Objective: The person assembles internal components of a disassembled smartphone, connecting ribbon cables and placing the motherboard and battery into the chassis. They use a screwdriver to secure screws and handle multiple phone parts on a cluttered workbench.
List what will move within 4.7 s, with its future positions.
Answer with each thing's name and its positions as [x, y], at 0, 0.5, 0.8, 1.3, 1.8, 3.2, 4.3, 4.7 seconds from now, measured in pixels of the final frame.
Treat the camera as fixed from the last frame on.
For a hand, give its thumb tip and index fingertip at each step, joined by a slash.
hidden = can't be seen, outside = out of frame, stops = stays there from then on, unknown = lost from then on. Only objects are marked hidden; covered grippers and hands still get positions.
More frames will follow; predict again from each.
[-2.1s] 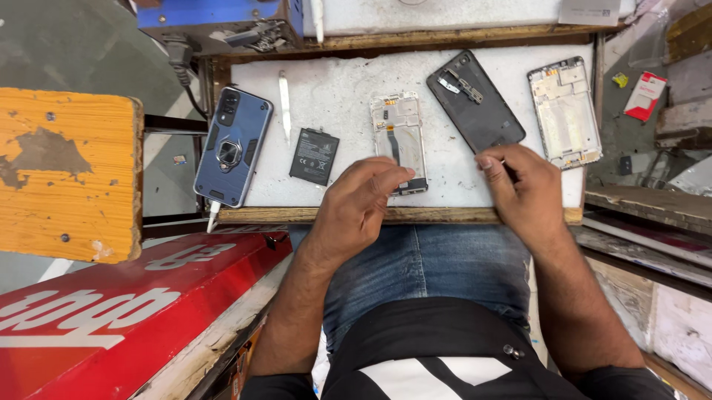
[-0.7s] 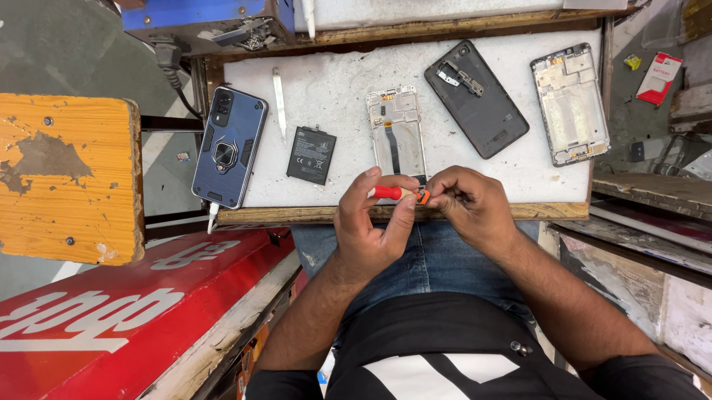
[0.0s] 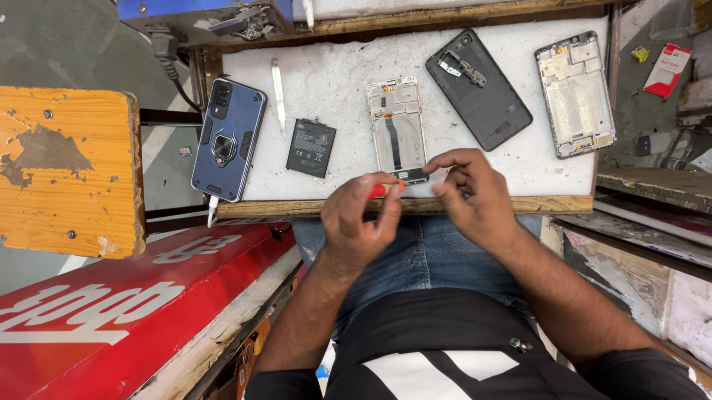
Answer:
red precision screwdriver: [383, 190] [380, 189] [391, 189] hidden hidden [332, 184] [333, 181] [339, 185]
left hand: [404, 188]/[375, 178] [396, 186]/[372, 173] [408, 196]/[411, 183] [410, 198]/[427, 178] [405, 193]/[426, 174] [341, 183]/[310, 162] [344, 182]/[312, 160] [352, 183]/[322, 165]
right hand: [434, 184]/[443, 168] [489, 158]/[477, 168] [485, 161]/[473, 172] [475, 164]/[464, 174] [512, 127]/[513, 119] [515, 98]/[525, 93] [473, 124]/[474, 115] [473, 122]/[479, 112]

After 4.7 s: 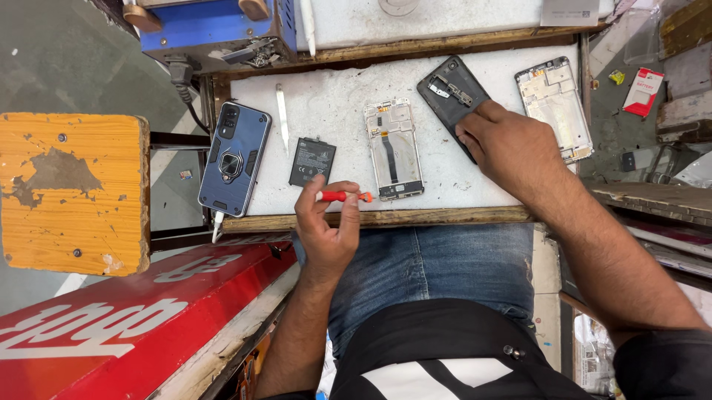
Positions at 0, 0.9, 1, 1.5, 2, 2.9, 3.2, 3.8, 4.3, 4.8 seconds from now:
red precision screwdriver: [342, 197] [331, 176] [333, 178] [332, 182] [381, 194] [387, 191] [396, 193] [384, 191] [384, 195] [392, 196]
left hand: [353, 195]/[326, 178] [342, 177]/[311, 166] [343, 176]/[313, 167] [344, 181]/[314, 170] [392, 195]/[361, 174] [400, 190]/[366, 170] [410, 191]/[381, 178] [396, 189]/[368, 174] [396, 192]/[373, 177] [409, 194]/[395, 180]
right hand: [464, 138]/[469, 128] [474, 140]/[478, 130] [474, 138]/[482, 132] [416, 191]/[421, 184] [413, 201]/[423, 187] [416, 198]/[424, 186] [417, 195]/[424, 183] [467, 158]/[456, 158] [462, 160]/[451, 161] [461, 161]/[451, 161]

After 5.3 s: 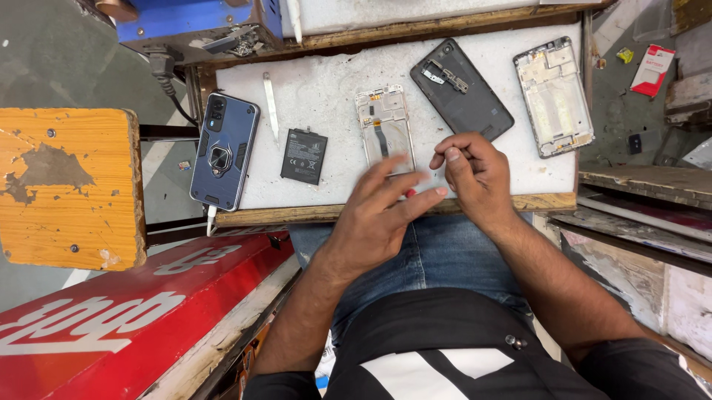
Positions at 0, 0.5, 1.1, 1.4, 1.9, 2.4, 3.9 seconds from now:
red precision screwdriver: [409, 193] [403, 188] [406, 191] [408, 193] [404, 187] [239, 104] [320, 147]
left hand: [416, 202]/[441, 190] [414, 204]/[434, 187] [412, 203]/[433, 191] [415, 200]/[435, 190] [417, 198]/[434, 188] [265, 98]/[250, 73] [328, 151]/[326, 127]
right hand: [451, 151]/[441, 150] [446, 151]/[437, 150] [417, 161]/[414, 146] [414, 166]/[413, 150] stops

